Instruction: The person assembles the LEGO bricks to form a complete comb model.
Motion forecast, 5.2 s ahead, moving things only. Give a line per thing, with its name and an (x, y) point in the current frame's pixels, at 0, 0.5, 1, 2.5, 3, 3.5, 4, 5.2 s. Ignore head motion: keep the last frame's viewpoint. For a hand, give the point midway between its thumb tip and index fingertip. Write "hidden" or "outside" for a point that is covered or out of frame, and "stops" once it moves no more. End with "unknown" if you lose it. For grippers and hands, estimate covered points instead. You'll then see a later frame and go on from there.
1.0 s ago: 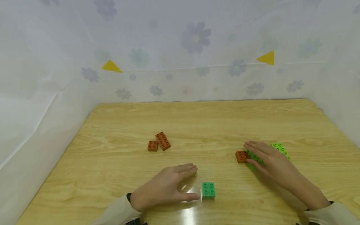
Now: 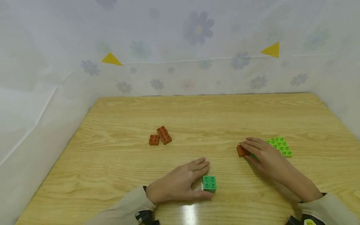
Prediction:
green square brick: (209, 184) (210, 183) (207, 173) hidden hidden (208, 170) hidden (209, 171)
brown square brick: (242, 151) (241, 151) (239, 151) (216, 161) (212, 163) stops
left hand: (213, 180) (216, 177) (212, 167) unknown
right hand: (244, 151) (243, 150) (241, 150) (220, 162) (215, 166) (215, 171) (213, 169) (213, 167)

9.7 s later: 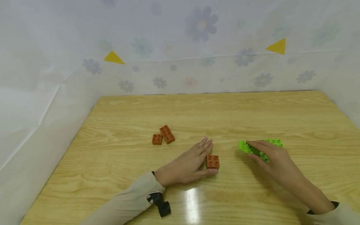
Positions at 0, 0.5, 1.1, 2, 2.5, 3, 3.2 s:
lime green rectangular plate: (251, 149) (226, 158) (220, 160) stops
right hand: (249, 149) (228, 159) (221, 162) stops

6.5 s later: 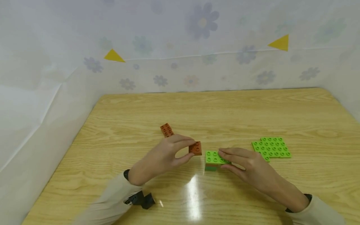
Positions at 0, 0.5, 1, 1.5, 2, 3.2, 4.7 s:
brown square brick: (195, 148) (209, 153) (211, 154) (212, 155) (212, 155) (212, 155) (213, 158)
left hand: (197, 149) (209, 156) (210, 159) (212, 160) (211, 159) (213, 159) (219, 156)

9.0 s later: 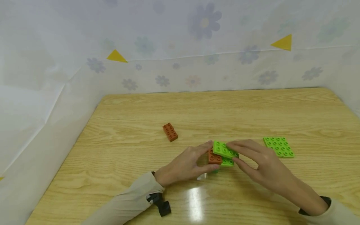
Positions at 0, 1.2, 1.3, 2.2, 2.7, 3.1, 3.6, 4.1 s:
left hand: (218, 154) (219, 155) (219, 155) (216, 162) (213, 162) (213, 161) (213, 160) (209, 156)
right hand: (231, 153) (226, 159) (226, 159) (227, 159) (225, 157) (227, 157) (226, 156) (227, 159)

